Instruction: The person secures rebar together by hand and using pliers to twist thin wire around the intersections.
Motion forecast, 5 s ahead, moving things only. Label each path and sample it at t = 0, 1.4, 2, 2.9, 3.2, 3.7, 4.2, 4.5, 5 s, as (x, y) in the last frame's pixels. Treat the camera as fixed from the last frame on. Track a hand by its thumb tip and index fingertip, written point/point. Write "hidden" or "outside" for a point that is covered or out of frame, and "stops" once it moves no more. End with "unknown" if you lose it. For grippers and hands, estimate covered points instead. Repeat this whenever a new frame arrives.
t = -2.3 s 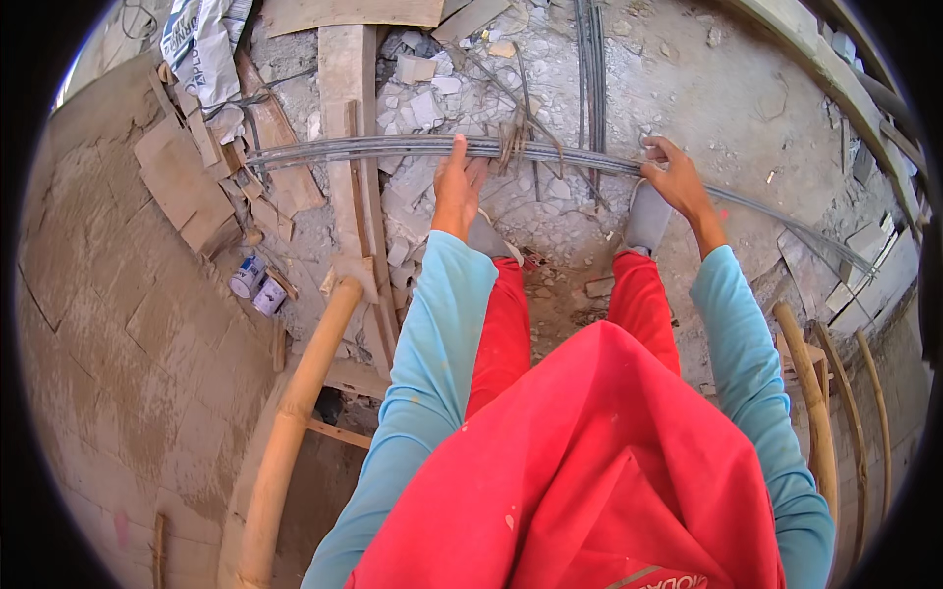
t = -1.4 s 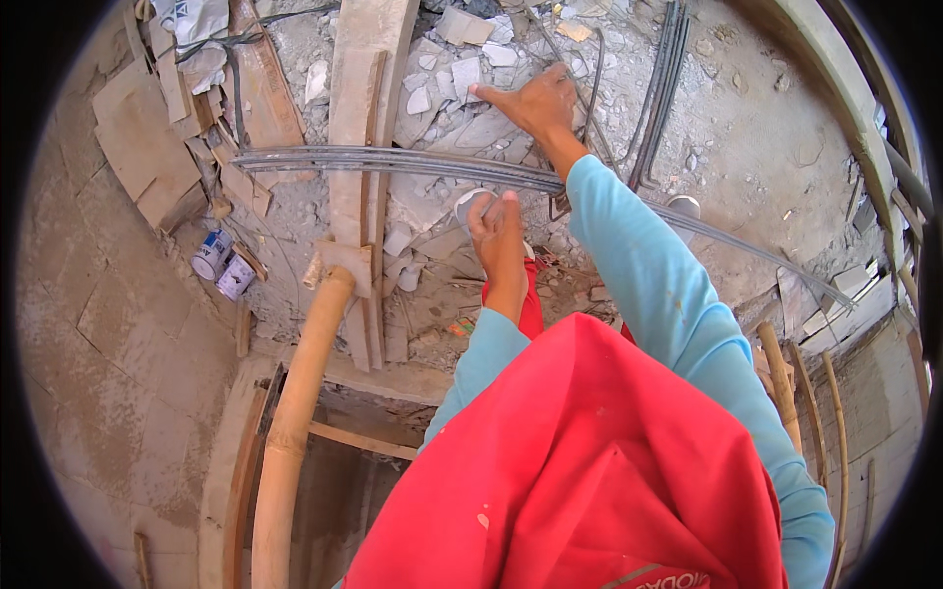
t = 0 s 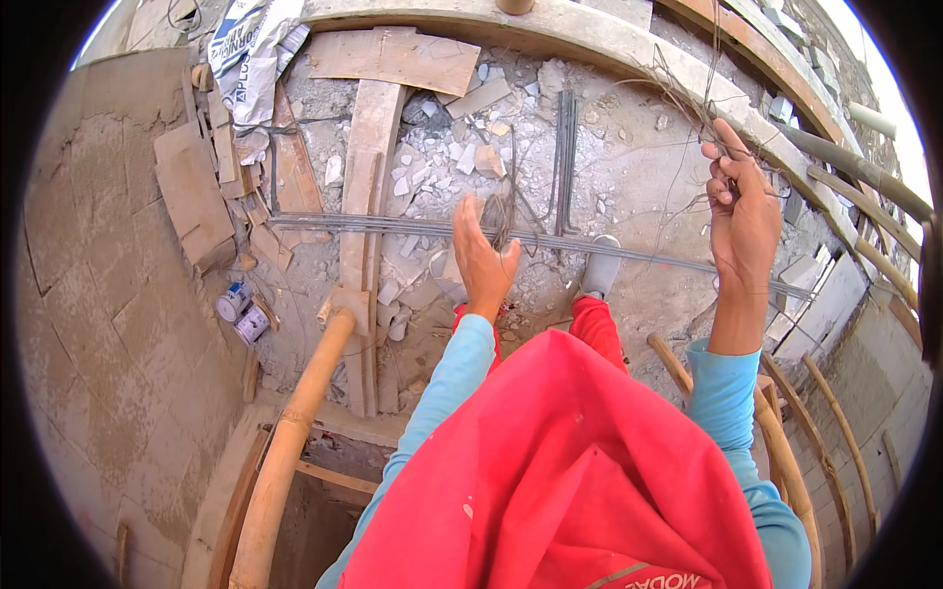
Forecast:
thin tie wire: (707, 125) (681, 294) (663, 304) (675, 395) (670, 478) (638, 451) hidden hidden hidden
left hand: (507, 232)/(474, 195) (540, 171)/(569, 185) (635, 280)/(632, 273) (658, 383)/(645, 364) (613, 388)/(603, 361) (452, 374)/(439, 355) (459, 462)/(437, 468) (484, 487)/(466, 494) (445, 489)/(435, 503)
right hand: (736, 159)/(722, 132) (691, 283)/(691, 257) (689, 319)/(696, 299) (691, 418)/(699, 407) (667, 477)/(670, 472) (635, 453)/(637, 447) (665, 401)/(662, 391) (656, 411)/(652, 404) (573, 459)/(578, 450)

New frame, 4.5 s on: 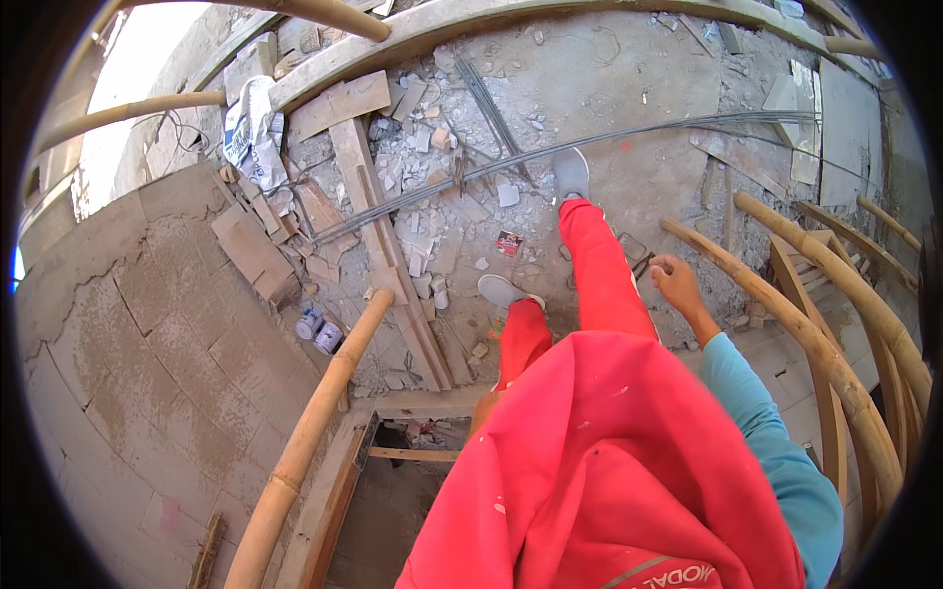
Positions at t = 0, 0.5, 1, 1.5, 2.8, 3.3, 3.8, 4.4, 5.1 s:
single long steel rebar rod: hidden hidden hidden hidden hidden hidden (446, 156) (475, 144) (498, 136)
bunch of rusty rebar stirrups: (457, 172) (457, 172) (457, 172) (457, 172) (461, 169) (465, 166) (465, 162) (461, 161) (470, 156)
left hand: (514, 393)/(503, 408) (479, 403)/(476, 422) (444, 343)/(445, 351) (424, 212)/(406, 188) (418, 179)/(412, 177) (428, 176)/(419, 175) (430, 163)/(422, 163) (426, 163)/(420, 162) (471, 170)/(469, 168)
right hand: (654, 268)/(652, 266) (572, 331)/(576, 322) (544, 297)/(545, 290) (553, 149)/(554, 158) (560, 131)/(556, 129) (565, 134)/(568, 131) (567, 131)/(567, 128) (555, 143)/(549, 140) (478, 169)/(481, 164)

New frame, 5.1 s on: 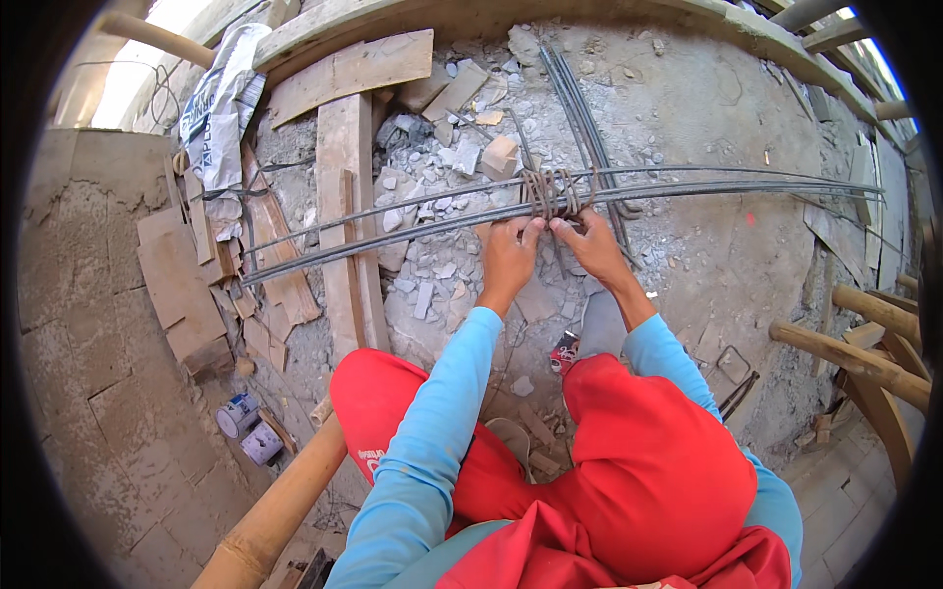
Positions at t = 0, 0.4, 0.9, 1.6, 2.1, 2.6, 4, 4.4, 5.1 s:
left hand: (542, 223)/(532, 222) (539, 230)/(529, 228) (539, 228)/(540, 225) (531, 265)/(524, 254) (513, 263)/(514, 253) (509, 264)/(507, 249) (517, 268)/(507, 247) (540, 263)/(524, 242) (552, 257)/(536, 258)
right hand: (553, 223)/(553, 218) (562, 210)/(558, 223) (556, 229)/(554, 225) (549, 232)/(544, 228) (540, 266)/(540, 254) (536, 257)/(535, 250) (534, 255)/(540, 263) (543, 260)/(556, 256) (543, 251)/(552, 236)

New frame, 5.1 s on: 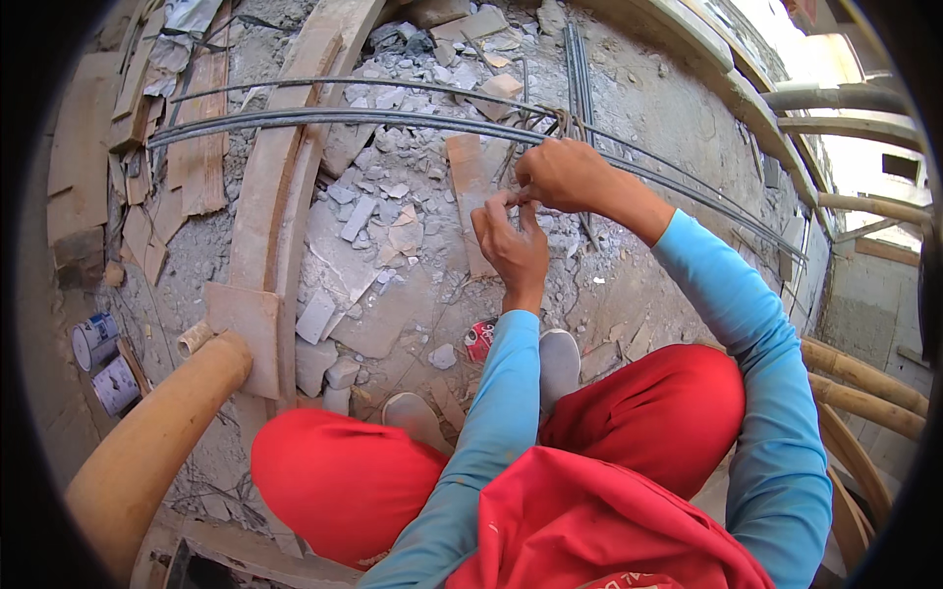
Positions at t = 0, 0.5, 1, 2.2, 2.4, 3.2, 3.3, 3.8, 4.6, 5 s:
single rectangular rebar stirrup: (519, 147) (502, 143) (520, 148) (529, 147) (528, 149) (498, 145) (493, 139) (525, 148) stops
thin tie wire: (516, 196) (510, 187) (534, 185) (534, 191) (531, 188) hidden hidden hidden (525, 188) (525, 189)
long-handled black pliers: (685, 389) (685, 389) (685, 389) (685, 389) (685, 389) (685, 389) (679, 405) (675, 405) (595, 273) (595, 259)
left hand: (529, 203)/(516, 197) (517, 193)/(504, 183) (521, 188)/(510, 181) (524, 191)/(518, 170) (523, 191)/(521, 170) (478, 180)/(478, 155) (470, 174)/(471, 148) (507, 192)/(504, 160) (519, 198)/(515, 181) (514, 201)/(513, 181)
right hand: (523, 193)/(534, 182) (527, 186)/(530, 173) (546, 183)/(555, 178) (547, 197)/(551, 180) (542, 193)/(549, 183) (660, 393)/(662, 400) (637, 413)/(644, 421) (647, 424)/(656, 421) (606, 290)/(595, 271) (612, 274)/(602, 254)

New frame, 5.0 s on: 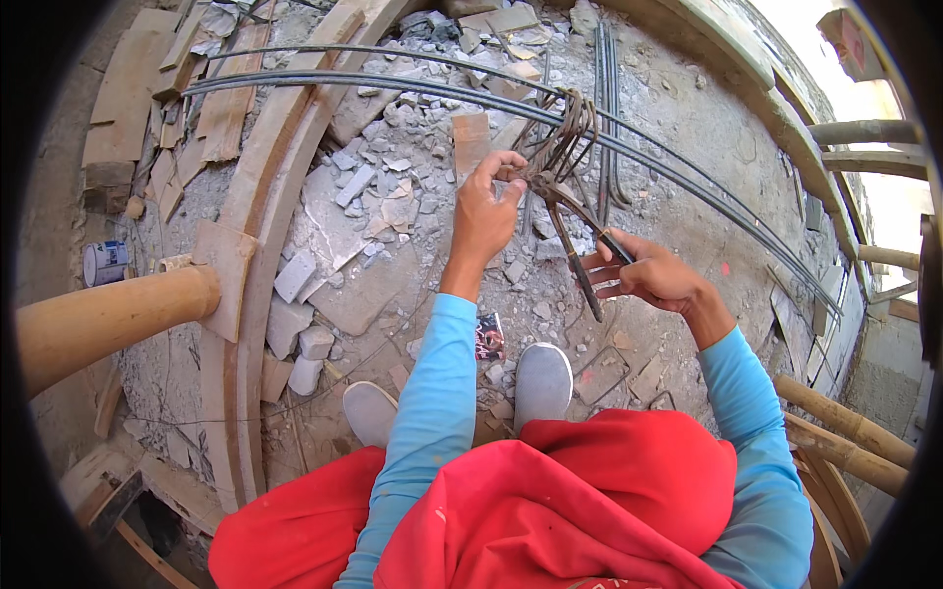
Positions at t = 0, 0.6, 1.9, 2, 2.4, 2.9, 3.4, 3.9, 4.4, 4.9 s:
single rectangular rebar stirrup: (533, 128) (534, 130) (538, 123) (540, 121) (552, 117) (549, 119) (524, 127) (523, 128) (526, 129) (517, 128)
long-handled black pliers: (578, 236) (587, 229) (561, 233) (561, 233) (552, 243) (548, 250) (553, 254) (565, 253) (579, 249) (580, 241)
left hand: (517, 187)/(517, 166) (529, 188)/(524, 172) (545, 157)/(525, 151) (558, 157)/(535, 154) (559, 144)/(541, 148) (542, 128)/(529, 142) (491, 149)/(508, 169) (492, 145)/(507, 170) (504, 154)/(520, 177) (499, 155)/(497, 178)
right hand: (617, 282)/(608, 257) (626, 268)/(615, 248) (553, 276)/(568, 276) (554, 277)/(568, 276) (533, 287)/(541, 292) (528, 291)/(512, 283) (546, 287)/(523, 261) (574, 294)/(550, 251) (598, 272)/(573, 250) (589, 265)/(573, 250)

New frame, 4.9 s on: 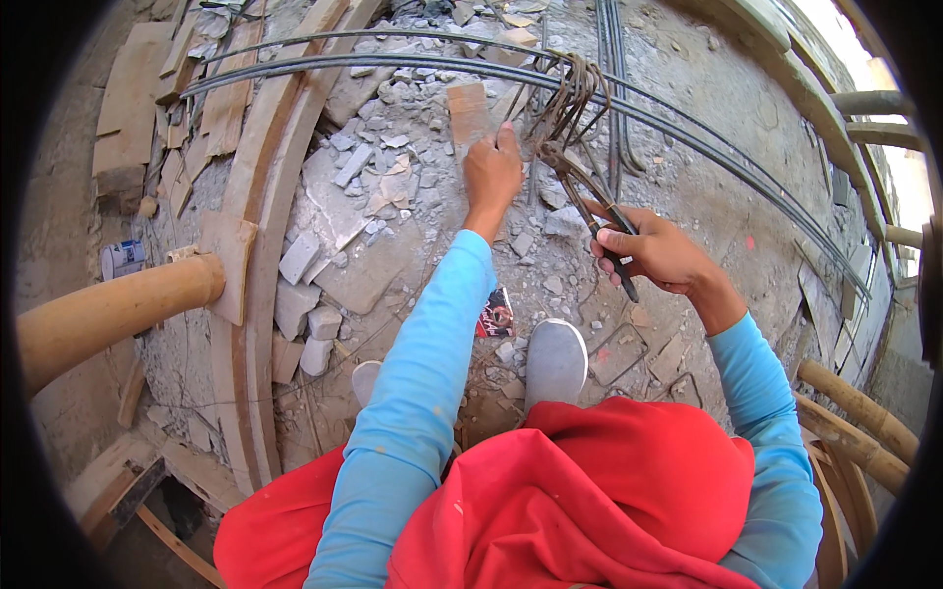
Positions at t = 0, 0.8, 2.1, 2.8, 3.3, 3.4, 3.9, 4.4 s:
long-handled black pliers: (588, 209) (588, 209) (580, 229) (558, 231) (567, 234) (564, 237) (565, 222) (560, 225)
left hand: (504, 125)/(505, 149) (532, 147)/(528, 149) (539, 151)/(539, 152) (533, 148)/(530, 149) stops
right hand: (599, 236)/(583, 220) (593, 253)/(584, 236) (581, 256)/(575, 229) (544, 245)/(546, 272) (558, 257)/(551, 243) (560, 252)/(550, 235) (556, 254)/(565, 223) (542, 250)/(540, 260)

